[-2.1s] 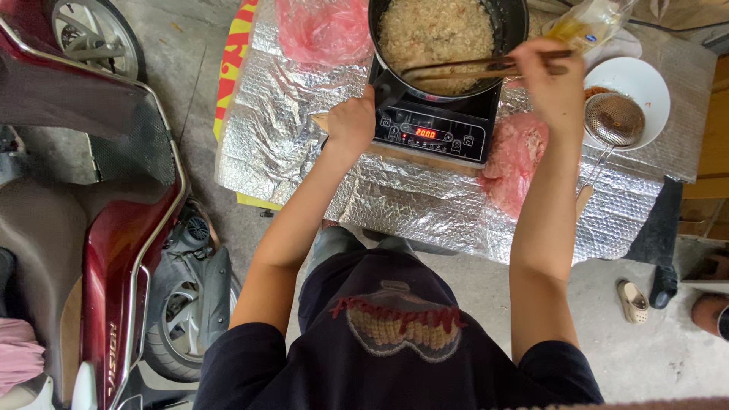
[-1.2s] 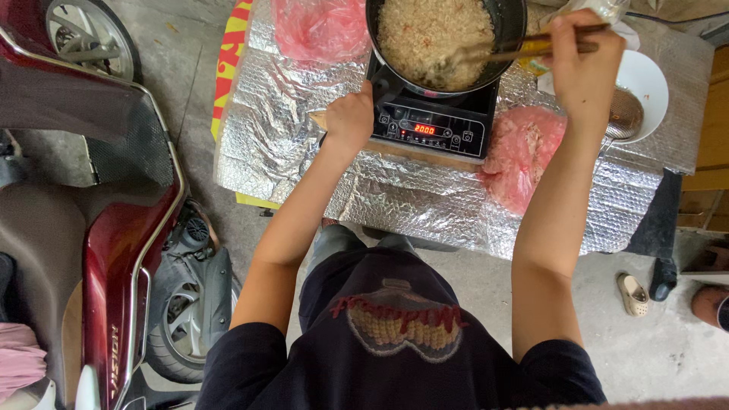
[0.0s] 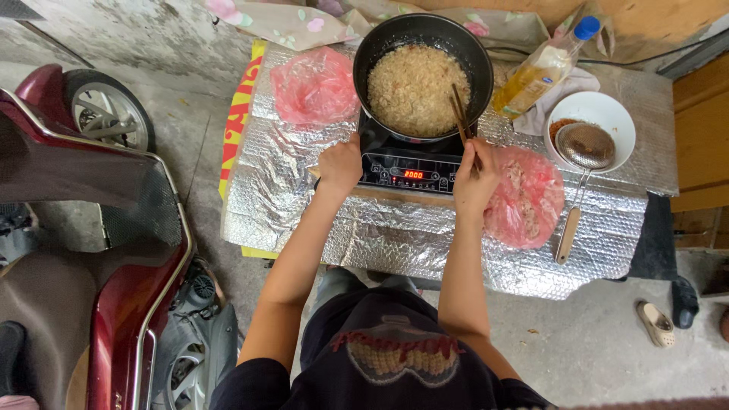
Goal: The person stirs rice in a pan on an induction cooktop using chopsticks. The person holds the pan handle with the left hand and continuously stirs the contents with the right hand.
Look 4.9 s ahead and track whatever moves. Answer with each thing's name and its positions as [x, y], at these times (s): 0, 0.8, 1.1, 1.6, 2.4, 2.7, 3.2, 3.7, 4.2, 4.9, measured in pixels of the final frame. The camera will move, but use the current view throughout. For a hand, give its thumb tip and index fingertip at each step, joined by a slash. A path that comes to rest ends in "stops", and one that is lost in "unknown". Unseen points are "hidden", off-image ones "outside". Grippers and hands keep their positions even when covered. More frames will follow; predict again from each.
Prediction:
pair of wooden chopsticks: [464, 125] [448, 124] [419, 99] [463, 73] [491, 67] [468, 84] [495, 81] [453, 102] [493, 85] [500, 81]
right hand: [471, 143]/[471, 141] [453, 131]/[453, 130] [427, 107]/[423, 104] [482, 59]/[479, 62] [499, 53]/[499, 55] [487, 72]/[483, 75] [502, 72]/[503, 74] [483, 75]/[476, 82] [501, 63]/[501, 64] [508, 52]/[508, 57]

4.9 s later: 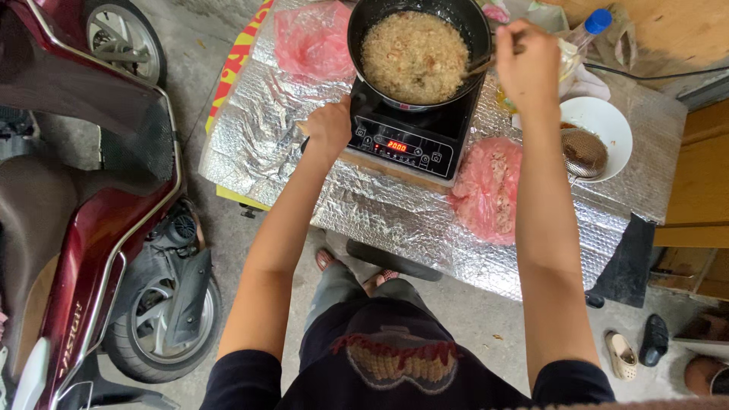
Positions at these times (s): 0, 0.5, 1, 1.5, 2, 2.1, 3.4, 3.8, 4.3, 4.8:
pair of wooden chopsticks: [490, 63] [467, 67] [462, 62] [479, 64] [490, 48] [499, 35] [493, 51] [470, 49] [482, 46] [479, 11]
left hand: [341, 116]/[342, 107] [342, 114]/[342, 107] [342, 116]/[343, 103] [345, 114]/[346, 105] [347, 117]/[346, 108] [346, 118]/[345, 108] [354, 117]/[355, 108] [352, 125]/[353, 111] [375, 131]/[357, 117] [361, 133]/[358, 127]
right hand: [502, 31]/[503, 38] [499, 40]/[494, 43] [480, 45]/[477, 51] [490, 39]/[493, 45] [512, 29]/[507, 35] [518, 23]/[514, 29] [513, 36]/[511, 40] [498, 33]/[492, 35] [501, 26]/[496, 32] outside

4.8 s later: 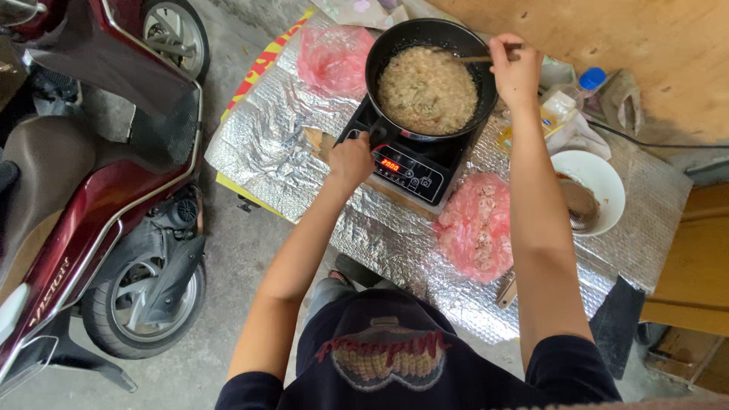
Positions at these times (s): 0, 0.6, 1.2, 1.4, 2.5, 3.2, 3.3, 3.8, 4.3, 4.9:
pair of wooden chopsticks: [484, 57] [443, 67] [487, 78] [470, 102] [504, 96] [496, 79] [483, 81] [495, 96] [474, 99] [475, 86]
right hand: [491, 43]/[490, 47] [470, 38]/[465, 45] [508, 63]/[502, 66] [499, 74]/[493, 79] [516, 69]/[517, 77] [506, 78]/[506, 81] [496, 84]/[496, 86] [519, 82]/[514, 87] [490, 97]/[487, 98] [472, 89]/[476, 89]

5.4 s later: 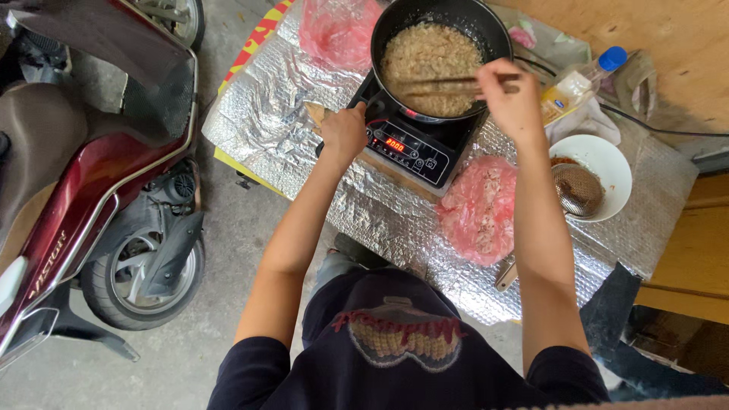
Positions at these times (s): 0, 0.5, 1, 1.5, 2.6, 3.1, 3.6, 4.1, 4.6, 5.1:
pair of wooden chopsticks: [458, 85] [507, 59] [513, 71] [503, 73] [507, 59] [510, 42] [502, 20] [477, 60] [484, 58] [472, 52]
right hand: [485, 70]/[480, 74] [529, 46]/[525, 48] [547, 42]/[537, 49] [529, 54]/[522, 60] [530, 47]/[525, 50] [547, 24]/[536, 30] outside/[529, 2] [517, 26]/[509, 37] [508, 43]/[504, 47] [491, 36]/[487, 40]

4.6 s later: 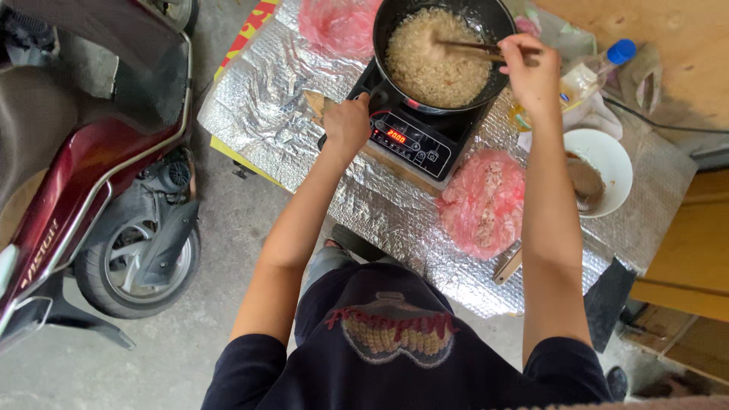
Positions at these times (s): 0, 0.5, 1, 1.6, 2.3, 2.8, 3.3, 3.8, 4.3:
pair of wooden chopsticks: [487, 51] [476, 45] [475, 58] [500, 73] [520, 60] [454, 92] [483, 69] [474, 36] [503, 35]
right hand: [512, 36]/[508, 39] [496, 29]/[492, 32] [498, 47]/[492, 50] [519, 48]/[517, 54] [538, 43]/[536, 46] [479, 92]/[474, 93] [504, 80]/[501, 77] [504, 32]/[496, 34] [524, 18]/[517, 24]

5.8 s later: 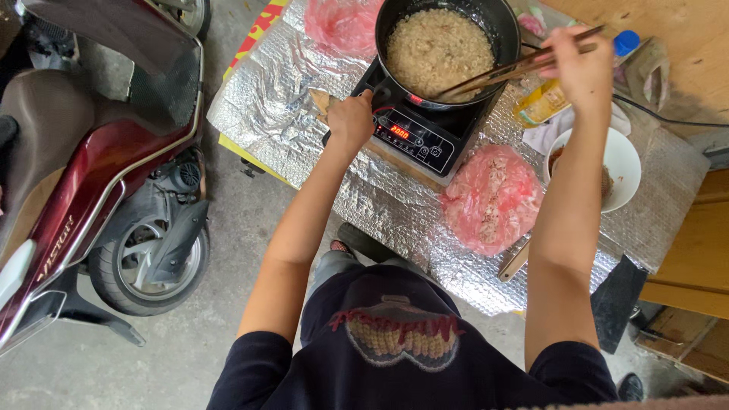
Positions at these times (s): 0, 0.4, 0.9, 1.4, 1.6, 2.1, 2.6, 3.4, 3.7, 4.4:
pair of wooden chopsticks: [518, 66] [515, 61] [509, 54] [509, 48] [524, 36] [537, 39] [500, 75] [452, 100] [450, 98] [482, 66]
right hand: [556, 30]/[546, 41] [538, 44]/[534, 49] [542, 47]/[534, 49] [557, 44]/[548, 47] [557, 24]/[549, 28] [580, 20]/[573, 25] [527, 69]/[519, 74] [470, 104]/[470, 107] [468, 103]/[469, 105] [491, 81]/[488, 82]

